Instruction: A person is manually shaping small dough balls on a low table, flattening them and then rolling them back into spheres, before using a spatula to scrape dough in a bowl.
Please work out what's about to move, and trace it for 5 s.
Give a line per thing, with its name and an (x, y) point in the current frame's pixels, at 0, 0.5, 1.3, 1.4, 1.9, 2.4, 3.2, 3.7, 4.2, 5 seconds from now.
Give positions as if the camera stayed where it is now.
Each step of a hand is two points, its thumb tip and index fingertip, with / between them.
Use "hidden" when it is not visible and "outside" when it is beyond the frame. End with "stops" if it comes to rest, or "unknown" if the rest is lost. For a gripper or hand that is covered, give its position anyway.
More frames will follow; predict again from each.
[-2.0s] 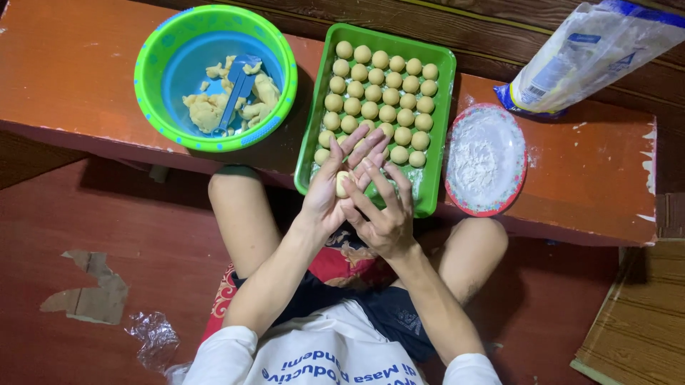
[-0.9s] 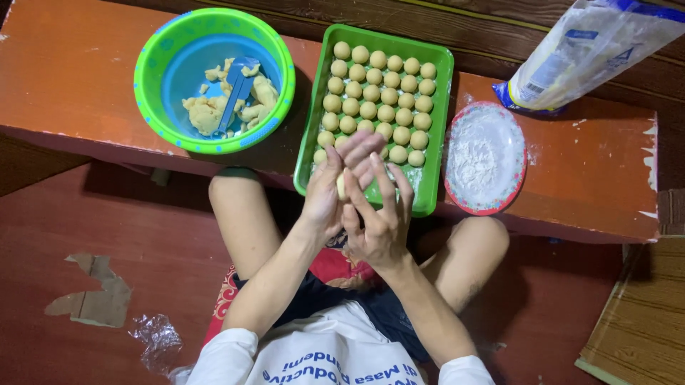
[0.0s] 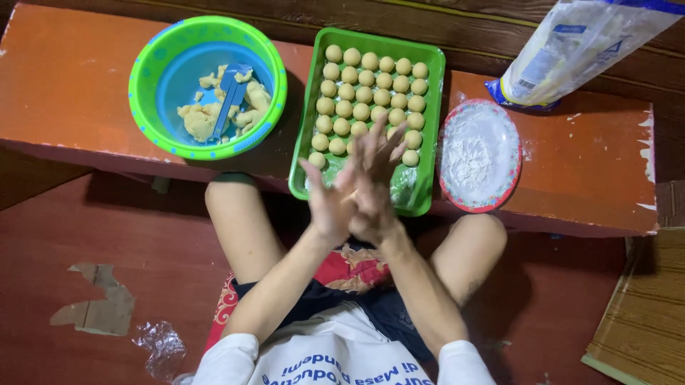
small dough ball: hidden hidden (346, 175) (361, 170) (369, 175) (357, 189) (336, 170) (336, 170) (336, 170) (331, 163)
left hand: (300, 164)/(359, 141) (306, 217)/(314, 136) (288, 136)/(344, 116) (314, 145)/(359, 121) (376, 185)/(377, 157) (365, 203)/(368, 175) (308, 156)/(312, 147) (310, 159)/(313, 152) (307, 155)/(313, 151) (301, 156)/(304, 147)
right hand: (349, 218)/(353, 135) (297, 217)/(309, 159) (341, 188)/(344, 162) (366, 174)/(369, 150) (375, 179)/(375, 164) (357, 192)/(363, 161) (334, 179)/(334, 163) (332, 176)/(340, 158) (331, 180)/(336, 164) (331, 164)/(338, 143)

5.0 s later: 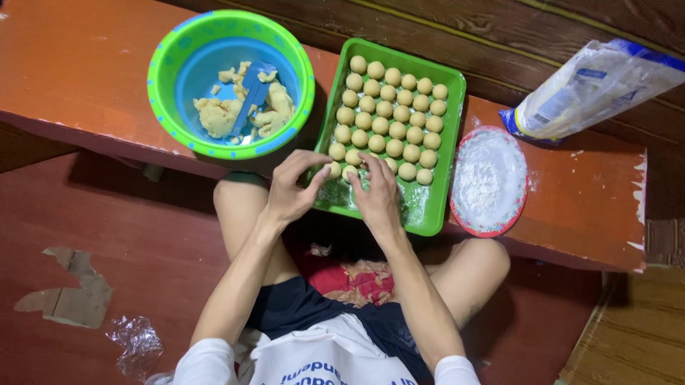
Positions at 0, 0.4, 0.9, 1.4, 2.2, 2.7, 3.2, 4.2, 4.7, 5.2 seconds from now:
blue plastic spatula: (250, 96) (250, 96) (232, 44) (236, 45) (263, 83) (263, 88) (259, 84) (261, 85) (262, 92) (261, 95)
left hand: (326, 166)/(331, 157) (215, 116)/(193, 79) (216, 108)/(216, 95) (243, 92)/(222, 78) (240, 91)/(226, 78) (236, 83)/(227, 76) (238, 80)/(231, 74) (232, 86)/(231, 79) stops
right hand: (350, 174)/(359, 154) (237, 105)/(227, 98) (251, 79)/(245, 79) (261, 77)/(256, 50) (280, 110)/(285, 86) (274, 111)/(280, 101) (272, 107)/(274, 92) (274, 113)/(285, 90) (275, 119)/(286, 100) (272, 120)/(285, 101)

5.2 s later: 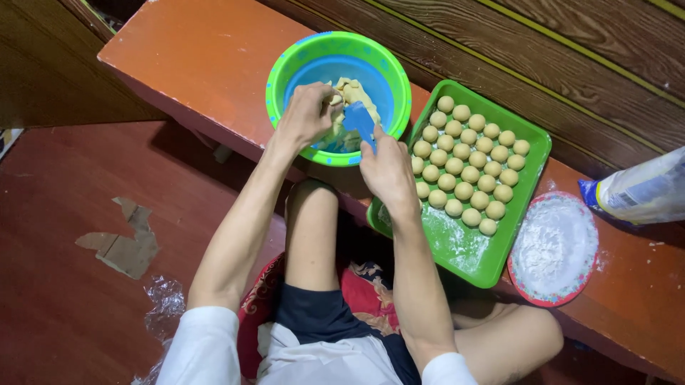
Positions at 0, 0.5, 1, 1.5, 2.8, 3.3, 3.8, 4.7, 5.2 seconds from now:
blue plastic spatula: (361, 121) (360, 114) (373, 117) (368, 118) (367, 116) (359, 108) (367, 82) (348, 94) (370, 114)
small piece of dough: hidden hidden hidden hidden hidden hidden hidden (320, 98) (380, 142)
left hand: (333, 108)/(335, 106) (332, 120)/(338, 102) (342, 117)/(346, 96) (338, 121)/(340, 110) (343, 106)/(333, 107) (344, 104)/(339, 99) (342, 110)/(333, 85) (326, 74)/(328, 92) (307, 52)/(304, 94)
right hand: (365, 144)/(377, 132) (363, 130)/(375, 117) (374, 135)/(386, 120) (375, 137)/(383, 123) (365, 151)/(380, 126) (355, 153)/(373, 118) (374, 111)/(383, 85) (355, 103)/(366, 83) (381, 114)/(390, 79)

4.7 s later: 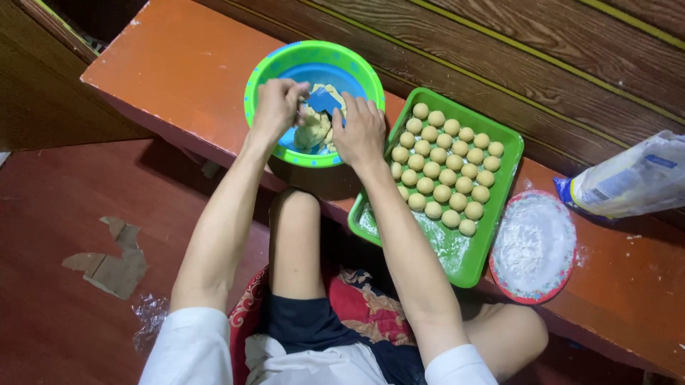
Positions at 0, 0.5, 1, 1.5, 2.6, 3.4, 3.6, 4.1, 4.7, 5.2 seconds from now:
blue plastic spatula: (326, 104) (347, 122) stops
small piece of dough: (301, 108) (359, 149) (433, 201) (441, 192) (443, 208) (421, 208) (435, 215) (423, 203) (442, 213) (443, 221)
left hand: (305, 85)/(309, 102) (286, 64)/(285, 104) (431, 223)/(452, 184) (452, 192)/(441, 212) (438, 214)/(449, 185) (421, 193)/(424, 213) (446, 238)/(439, 222) (426, 198)/(415, 218) (437, 229)/(442, 204) (441, 231)/(451, 191)
right hand: (335, 112)/(345, 93) (359, 122)/(366, 89) (427, 209)/(442, 170) (426, 209)/(444, 173) (463, 204)/(444, 193) (400, 223)/(425, 188) (426, 212)/(429, 198) (429, 211)/(427, 191) (430, 206)/(428, 197) (453, 208)/(441, 195)

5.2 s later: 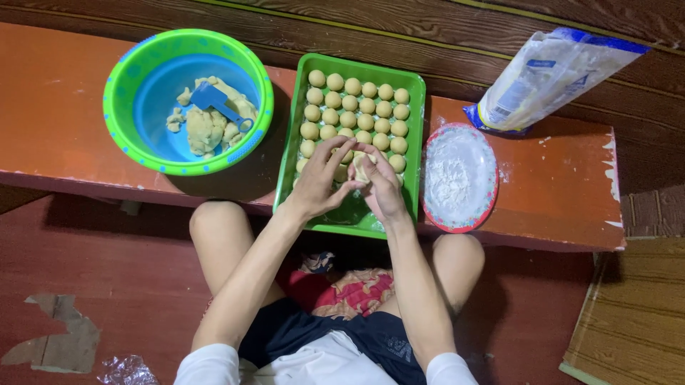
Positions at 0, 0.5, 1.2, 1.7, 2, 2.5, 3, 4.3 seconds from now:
small piece of dough: (363, 169) (345, 170) (340, 162) (353, 168) (371, 168) (368, 177) hidden (321, 164)
left hand: (362, 180)/(356, 138) (341, 168)/(344, 162) (344, 162)/(346, 167) (348, 167)/(356, 147) (350, 180)/(352, 143) (369, 196)/(360, 148) (351, 177)/(365, 154) (336, 162)/(327, 179)
right hand: (366, 153)/(354, 143) (370, 159)/(338, 143) (360, 163)/(331, 153) (342, 166)/(352, 130) (377, 156)/(369, 141) (374, 157)/(396, 135) (389, 160)/(377, 133) (362, 166)/(354, 150)

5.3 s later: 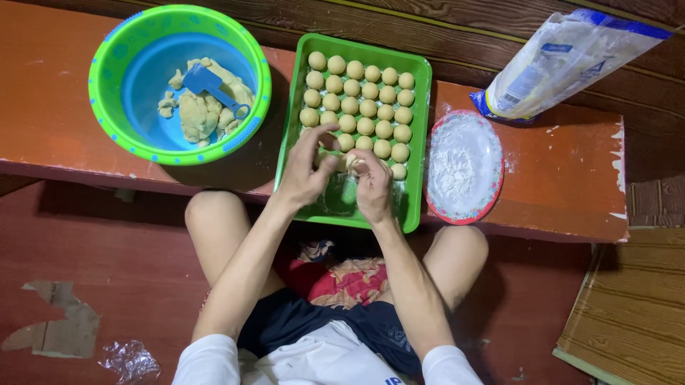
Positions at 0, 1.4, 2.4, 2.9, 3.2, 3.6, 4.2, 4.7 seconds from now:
small piece of dough: (354, 161) (336, 145) (360, 153) (356, 149) (347, 152) (345, 156) (367, 155) (359, 163)
left hand: (339, 156)/(337, 126) (339, 145)/(349, 152) (336, 153)/(353, 120) (364, 170)/(356, 128) (353, 156)/(352, 144) (334, 146)/(350, 154) (354, 158)/(365, 146) (360, 176)/(365, 146)
right hand: (354, 158)/(342, 153) (359, 153)/(353, 128) (344, 159)/(356, 133) (354, 159)/(359, 126) (346, 166)/(349, 135) (339, 162)/(345, 133) (372, 149)/(361, 141) (366, 156)/(365, 127)

